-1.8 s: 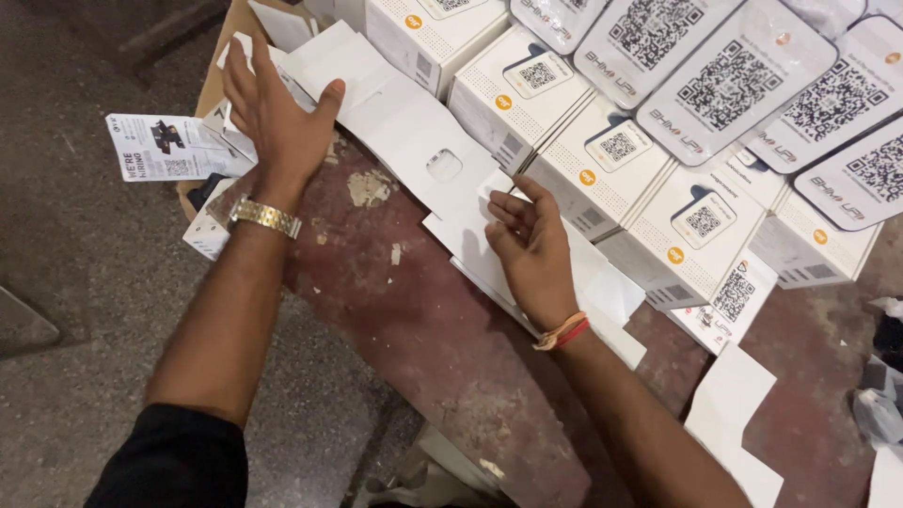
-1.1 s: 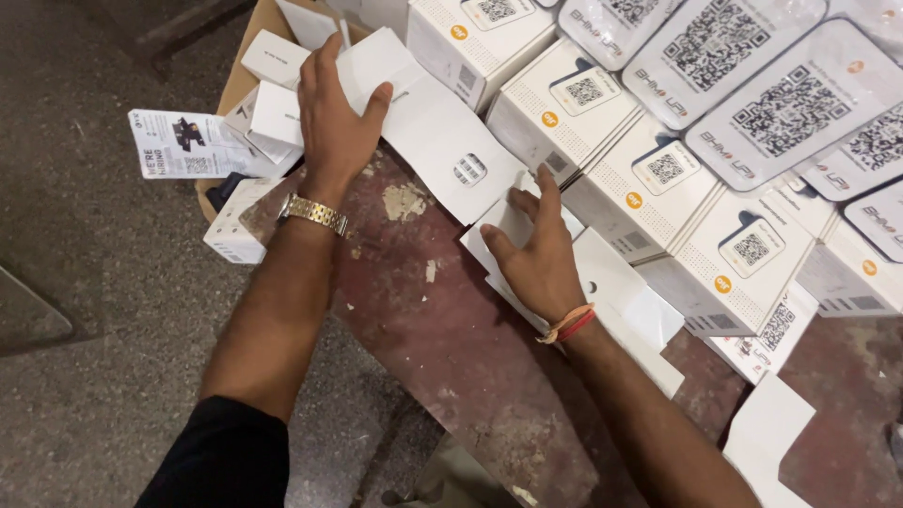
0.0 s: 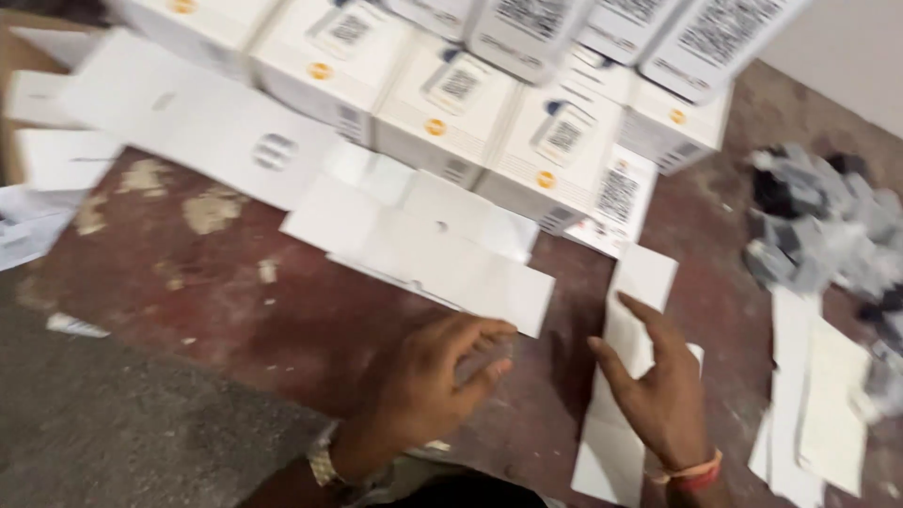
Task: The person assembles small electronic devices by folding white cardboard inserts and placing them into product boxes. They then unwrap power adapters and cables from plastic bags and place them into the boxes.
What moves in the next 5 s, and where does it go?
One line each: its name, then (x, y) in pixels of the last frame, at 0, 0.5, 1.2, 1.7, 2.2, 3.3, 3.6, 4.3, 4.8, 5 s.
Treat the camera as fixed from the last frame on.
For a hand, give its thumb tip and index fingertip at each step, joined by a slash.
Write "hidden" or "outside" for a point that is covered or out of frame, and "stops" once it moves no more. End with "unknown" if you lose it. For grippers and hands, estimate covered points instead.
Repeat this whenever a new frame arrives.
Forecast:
white T-shaped cardboard insert: (628, 374) (622, 376) (447, 294) (425, 258) (420, 260) (389, 246) stops
white T-shaped cardboard insert: (790, 381) (790, 381) (790, 381) (790, 381) (790, 381) (790, 381) (790, 381) (798, 367) (648, 376) (659, 383)
white slotted cardboard insert: (762, 452) (762, 452) (762, 452) hidden hidden hidden hidden hidden (708, 450) (762, 364)
cream paper slip: (835, 406) (835, 406) (835, 406) (835, 406) (835, 406) (835, 406) (835, 406) (826, 389) (809, 397) (809, 397)
left hand: (508, 363)/(507, 326) (593, 396)/(593, 359) (354, 274)/(344, 244) (355, 280)/(271, 192) (344, 267)/(283, 187) (712, 445)/(709, 393) (815, 408)/(779, 361) (845, 403)/(803, 392) (666, 403)/(657, 391) (673, 420)/(670, 391)
right hand: (587, 347)/(617, 298) (656, 376)/(703, 332) (526, 260)/(560, 192) (512, 352)/(575, 267) (511, 336)/(561, 275) (781, 411)/(872, 399) (795, 432)/(879, 432) (847, 441)/(880, 434) (792, 452)/(847, 434) (742, 430)/(766, 397)

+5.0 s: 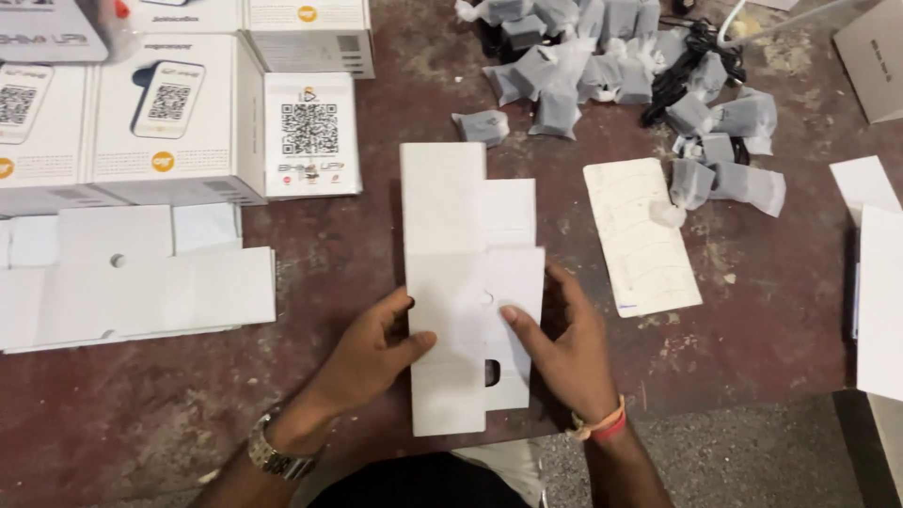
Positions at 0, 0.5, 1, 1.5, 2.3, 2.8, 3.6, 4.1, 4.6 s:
white T-shaped cardboard insert: (451, 294) (413, 312) (226, 339) (127, 296) (99, 294) stops
white slotted cardboard insert: (511, 233) (470, 289) (428, 293) (428, 293) (428, 293) (428, 293) (474, 291) (331, 344) (130, 323)
left hand: (435, 334)/(443, 302) (374, 306)/(366, 274) (138, 384)/(117, 357) outside outside outside (303, 377)/(279, 328) (154, 373)/(111, 315) outside
right hand: (514, 307)/(540, 260) (486, 306)/(510, 262) (323, 349)/(329, 295) (198, 313)/(237, 204) (224, 328)/(234, 240) (263, 335)/(278, 239) (449, 319)/(506, 288) (291, 407)/(293, 329) (90, 325)/(82, 293)

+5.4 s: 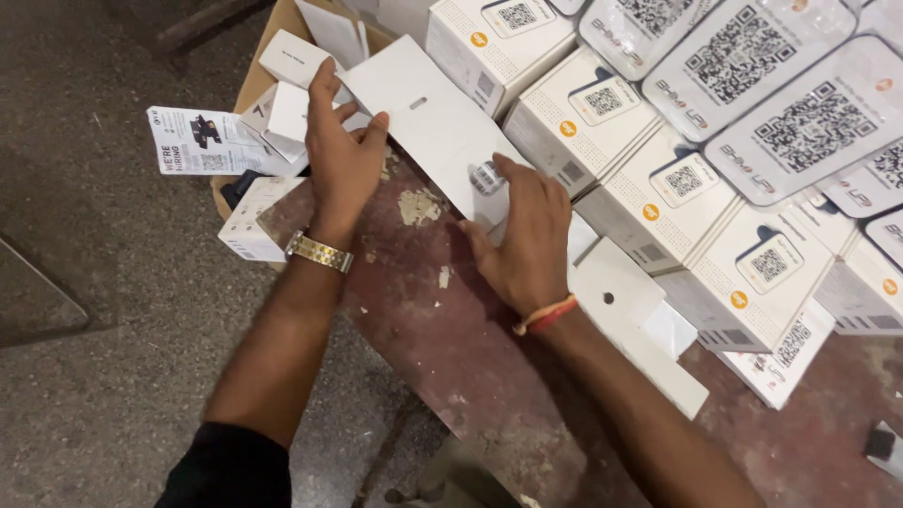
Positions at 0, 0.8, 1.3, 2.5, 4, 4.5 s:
white slotted cardboard insert: (440, 130) (444, 126) (416, 119) stops
plastic-wrapped power adapter: (886, 447) (886, 447) (886, 447) outside hidden (872, 329)
plastic-wrapped power adapter: outside outside outside outside (881, 457) (879, 456)
left hand: (385, 119)/(331, 60) (392, 111)/(365, 70) (669, 419)/(679, 389) outside (844, 366)/(847, 359) (873, 428)/(902, 410)
right hand: (469, 227)/(499, 161) (477, 214)/(483, 180) (694, 409)/(712, 385) outside (848, 493)/(896, 446) (841, 476)/(890, 451)

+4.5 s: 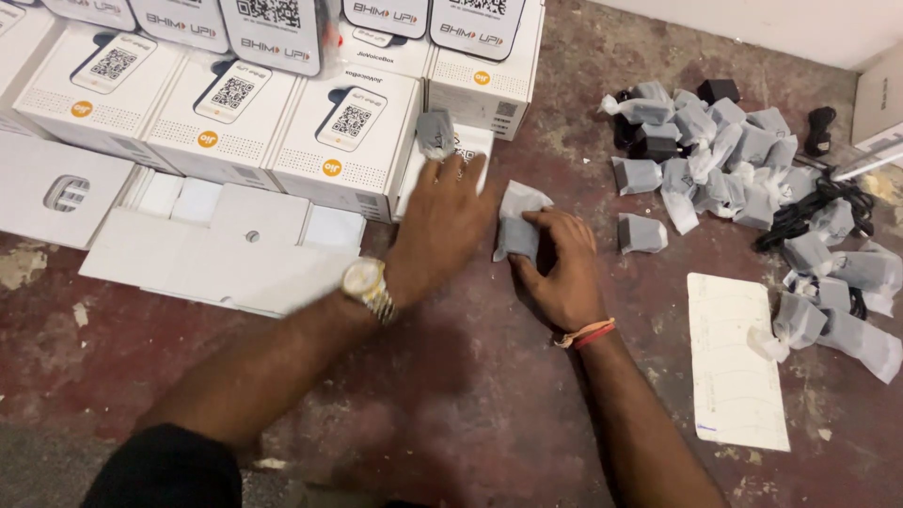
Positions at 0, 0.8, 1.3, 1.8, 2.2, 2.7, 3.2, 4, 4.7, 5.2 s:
plastic-wrapped power adapter: (519, 226) (504, 222) (499, 230) (483, 144) (460, 138) stops
plastic-wrapped power adapter: (642, 234) (642, 234) (642, 234) (642, 234) (642, 234) (642, 234) (642, 234) (521, 149) (501, 145) (503, 135)
left hand: (488, 209)/(494, 179) (515, 246)/(512, 199) (500, 221)/(506, 203) (472, 214)/(462, 184) (448, 203)/(435, 159) (454, 205)/(440, 153) (483, 221)/(482, 183) (499, 219)/(478, 169) (507, 229)/(496, 177) (520, 202)/(528, 171)
right hand: (518, 259)/(530, 215) (525, 250)/(557, 190) (509, 249)/(519, 216) (493, 149)/(496, 154) (479, 159)/(492, 143) (478, 157)/(481, 149) (645, 228)/(658, 179) (510, 159)/(546, 139) (519, 176)/(523, 153) (611, 186)/(663, 159)

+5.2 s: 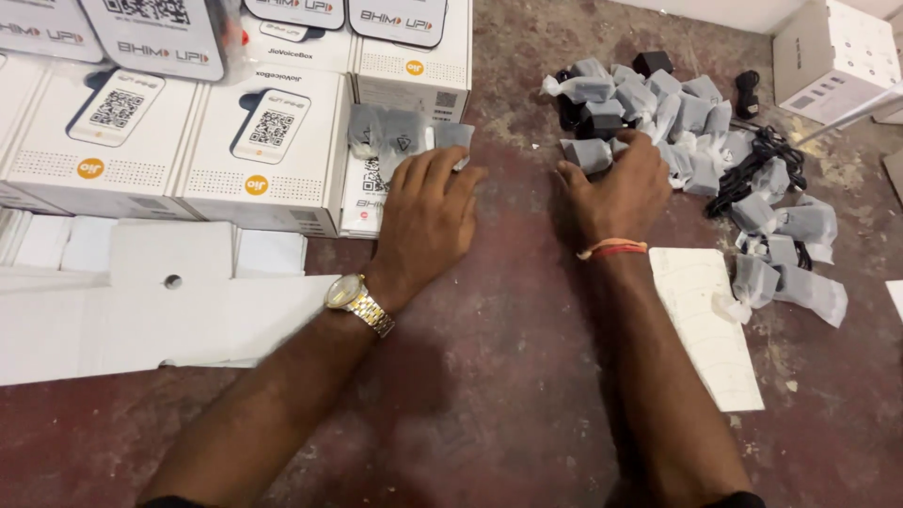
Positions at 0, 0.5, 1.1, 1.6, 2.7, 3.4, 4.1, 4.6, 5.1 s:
plastic-wrapped power adapter: (588, 155) (494, 153) (451, 166) (453, 159) (454, 147) (456, 149) hidden hidden hidden
left hand: (474, 199)/(480, 166) (433, 167)/(428, 136) (445, 178)/(441, 162) (441, 165)/(443, 128) (442, 160)/(452, 126) (448, 163)/(448, 121) (458, 160)/(467, 137) (463, 159)/(469, 131) (454, 144)/(463, 126)
right hand: (565, 171)/(613, 139) (501, 179)/(534, 132) (464, 163)/(472, 142) (479, 169)/(481, 126) (468, 145)/(472, 132) (470, 164)/(466, 142) (486, 168)/(505, 114) (518, 149)/(543, 106) (588, 140)/(649, 106)

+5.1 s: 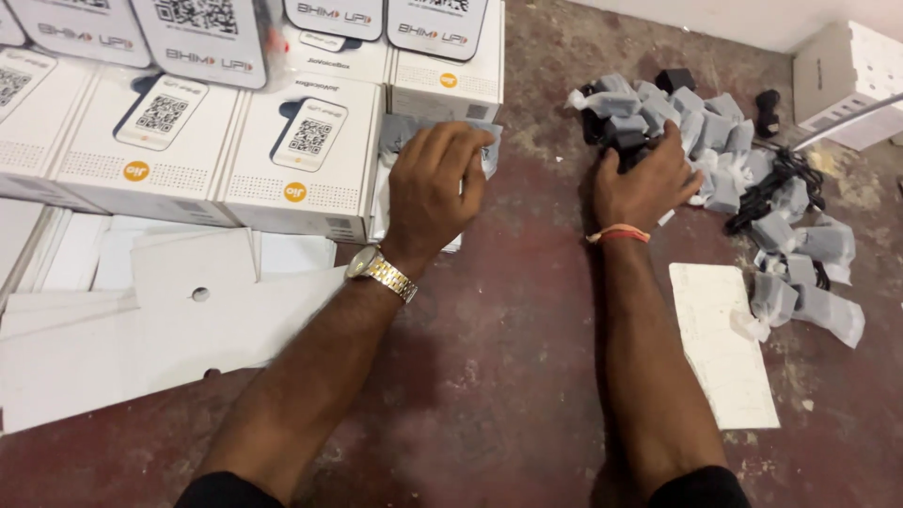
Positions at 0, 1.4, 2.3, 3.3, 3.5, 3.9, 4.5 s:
black power adapter: (629, 138) hidden (415, 199) (397, 177) (397, 177) hidden hidden
plastic-wrapped power adapter: (612, 103) (612, 103) (612, 103) (608, 98) (605, 76) (436, 158) (438, 162)
left hand: (475, 151)/(486, 133) (404, 171)/(402, 169) (392, 154)/(395, 154) (394, 140)/(389, 110) (389, 138)/(385, 106) (405, 162)/(413, 124) (424, 148)/(421, 123)
right hand: (607, 152)/(670, 120) (406, 217)/(431, 201) (421, 213)/(415, 182) (615, 118)/(627, 98) (623, 101)/(626, 88) (445, 169)/(455, 137) (454, 175)/(474, 139)

